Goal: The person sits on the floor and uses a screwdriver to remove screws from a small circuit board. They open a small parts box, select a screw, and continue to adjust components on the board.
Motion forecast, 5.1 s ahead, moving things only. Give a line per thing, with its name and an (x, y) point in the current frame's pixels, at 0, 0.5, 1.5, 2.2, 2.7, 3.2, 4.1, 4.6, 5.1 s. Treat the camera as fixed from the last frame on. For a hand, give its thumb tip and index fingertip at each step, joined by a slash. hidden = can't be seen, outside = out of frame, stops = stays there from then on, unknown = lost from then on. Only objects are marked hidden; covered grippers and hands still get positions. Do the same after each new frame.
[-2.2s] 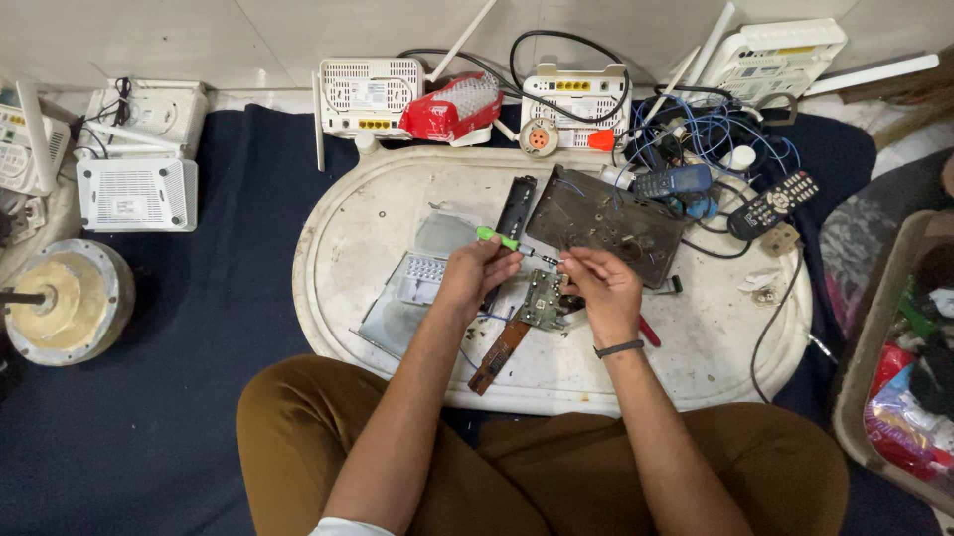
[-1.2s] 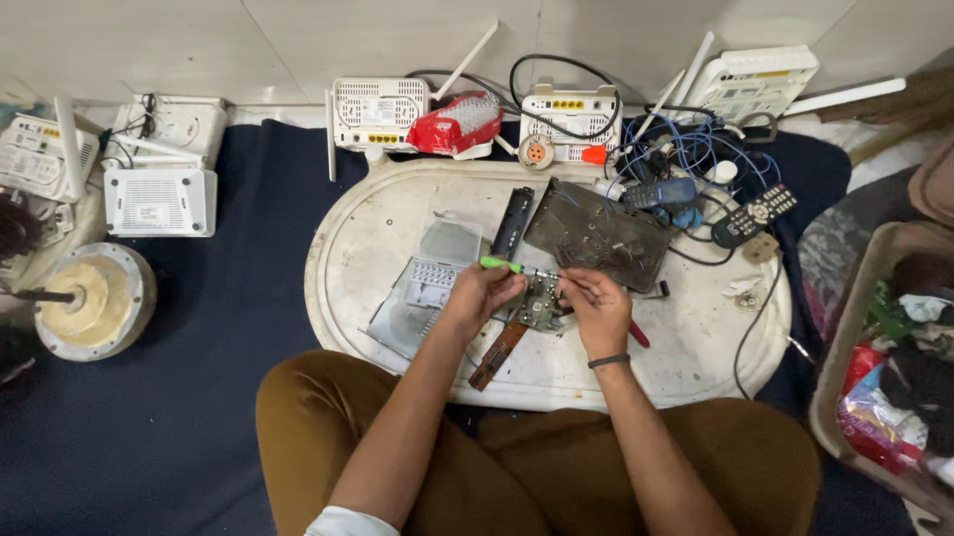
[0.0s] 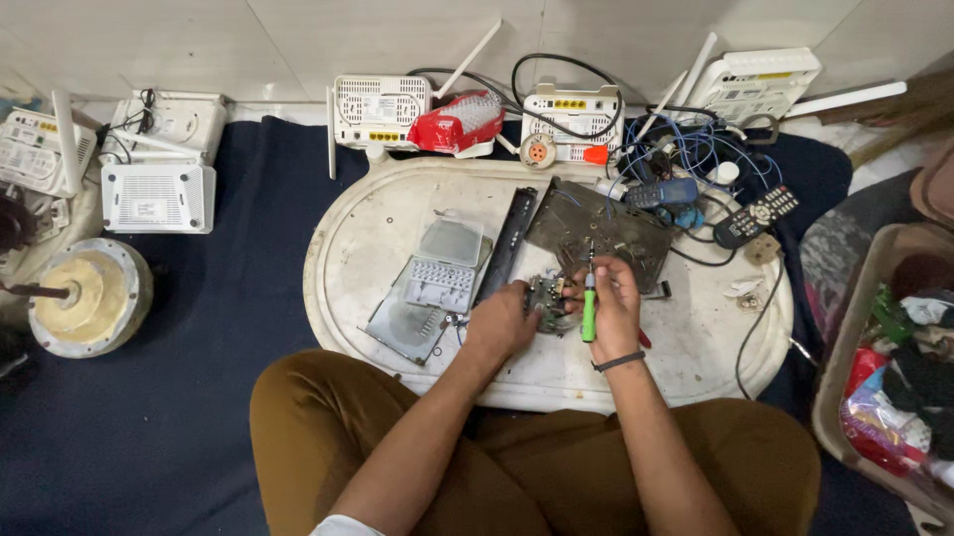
green-handled screwdriver: (589, 301) (610, 281) (595, 296) (591, 295) (602, 288) (611, 282) (609, 284) (606, 283) (599, 280)
small green circuit board: (549, 299) (529, 279) (534, 271) (535, 268) (529, 262) (532, 262) (541, 272) (541, 274) (537, 265)
left hand: (539, 312)/(522, 295) (510, 276)/(524, 276) (517, 274)/(528, 272) (525, 272)/(524, 263) (522, 265)/(519, 257) (521, 268)/(524, 259) (529, 276)/(531, 267) (530, 281)/(520, 252) (539, 281)/(516, 228)
right hand: (600, 270)/(594, 263) (591, 286)/(584, 245) (558, 283)/(557, 278) (558, 282)/(559, 275) (567, 276)/(560, 269) (581, 271)/(567, 273) (582, 268)/(573, 261) (579, 268)/(567, 265) (574, 268)/(562, 265)

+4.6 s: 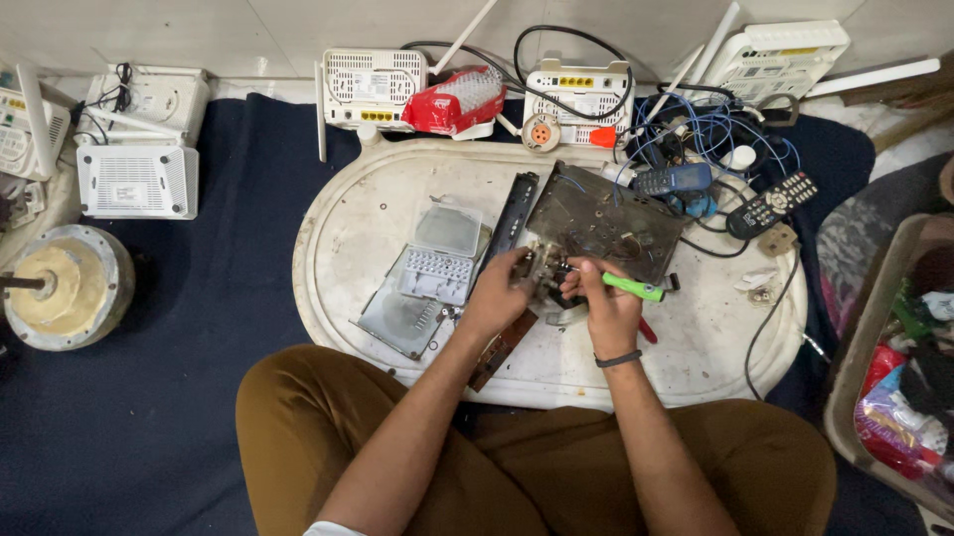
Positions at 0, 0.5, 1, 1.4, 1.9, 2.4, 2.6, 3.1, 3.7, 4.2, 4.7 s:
left hand: (533, 276)/(523, 245) (544, 278)/(519, 221) (541, 288)/(540, 258) (542, 312)/(549, 265) (531, 283)/(541, 247) (544, 275)/(550, 249) (553, 272)/(551, 248) (557, 276)/(557, 247) (557, 280)/(555, 253) stops
right hand: (587, 265)/(574, 260) (581, 265)/(568, 261) (599, 258)/(585, 254) (593, 258)/(583, 250) (575, 266)/(577, 251) (580, 260)/(574, 253) (579, 261)/(577, 256) (569, 270)/(578, 259) (565, 271)/(574, 266) (567, 270)/(575, 266) (576, 262)/(581, 264)

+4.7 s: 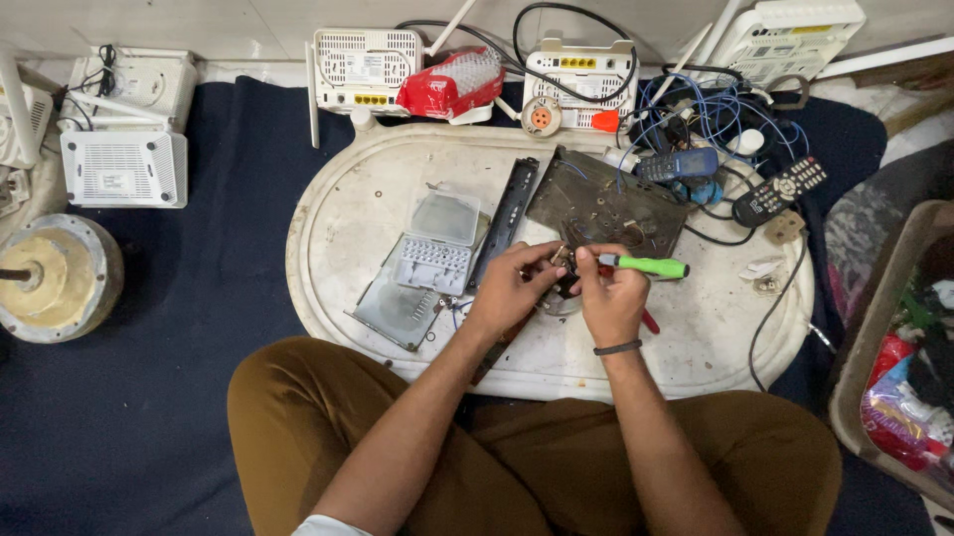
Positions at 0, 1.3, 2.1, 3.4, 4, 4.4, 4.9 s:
green-handled screwdriver: (634, 264) (616, 275) (614, 274) (634, 265) (615, 276) (630, 255) (617, 267)

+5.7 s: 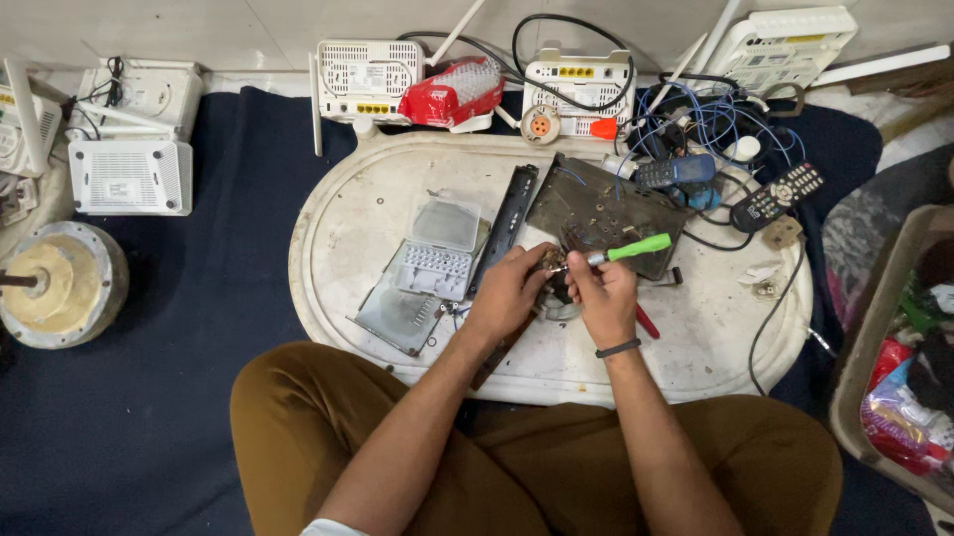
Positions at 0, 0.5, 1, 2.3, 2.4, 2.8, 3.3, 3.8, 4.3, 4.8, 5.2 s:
right hand: (573, 255)/(570, 273) (570, 258)/(571, 259) (580, 255)/(582, 254) (578, 252)/(582, 255) (579, 251)/(584, 258) (579, 252)/(584, 257) (572, 253)/(575, 258) (582, 249)/(579, 255) (579, 250)/(580, 254) (584, 248)/(577, 252) (576, 253)/(574, 259)

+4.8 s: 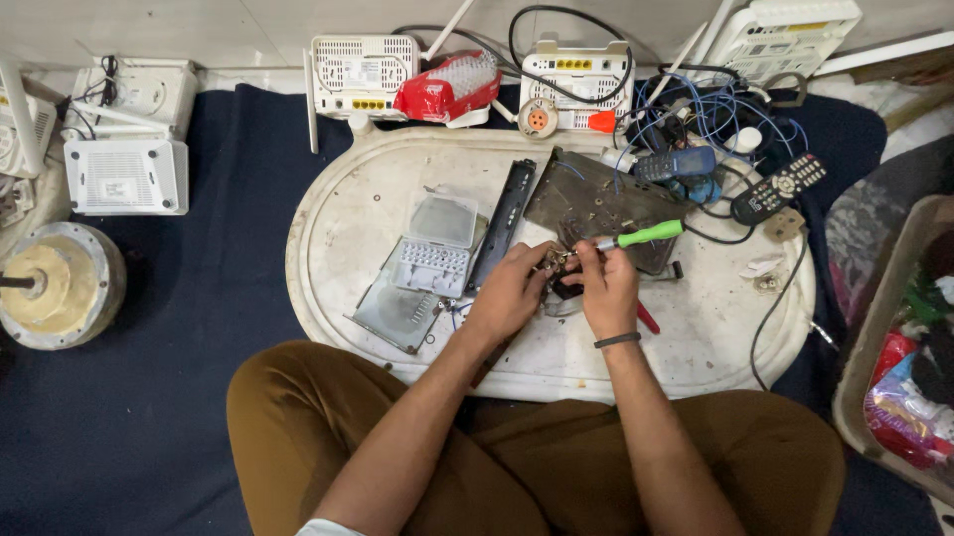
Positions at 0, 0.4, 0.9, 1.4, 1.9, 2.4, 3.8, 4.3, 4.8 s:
green-handled screwdriver: (632, 237) (623, 238) (634, 238) (628, 240) (622, 265) (628, 259) (631, 262) (635, 262) (624, 265)

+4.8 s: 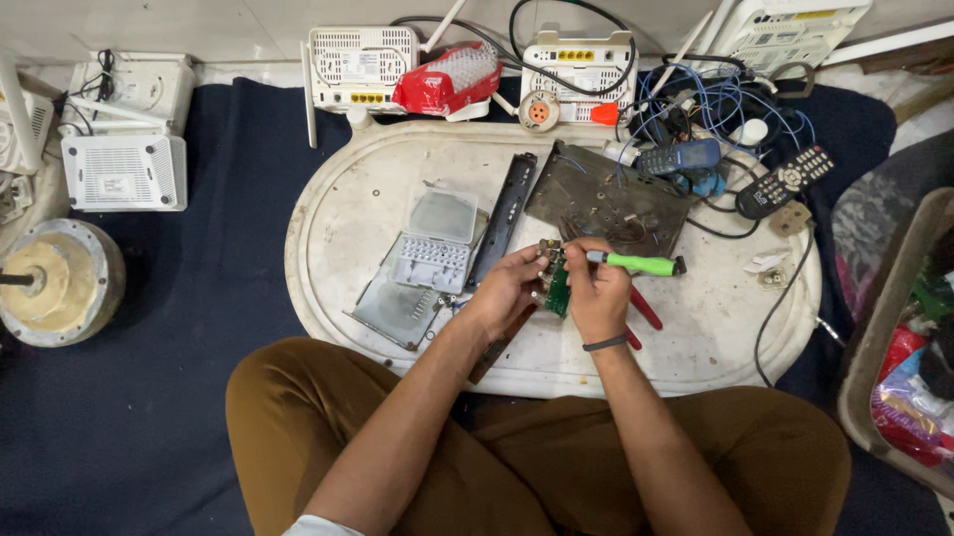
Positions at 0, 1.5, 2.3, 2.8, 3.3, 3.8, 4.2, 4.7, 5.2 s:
left hand: (546, 259)/(564, 250) (548, 257)/(566, 247) (541, 270)/(562, 228) stops

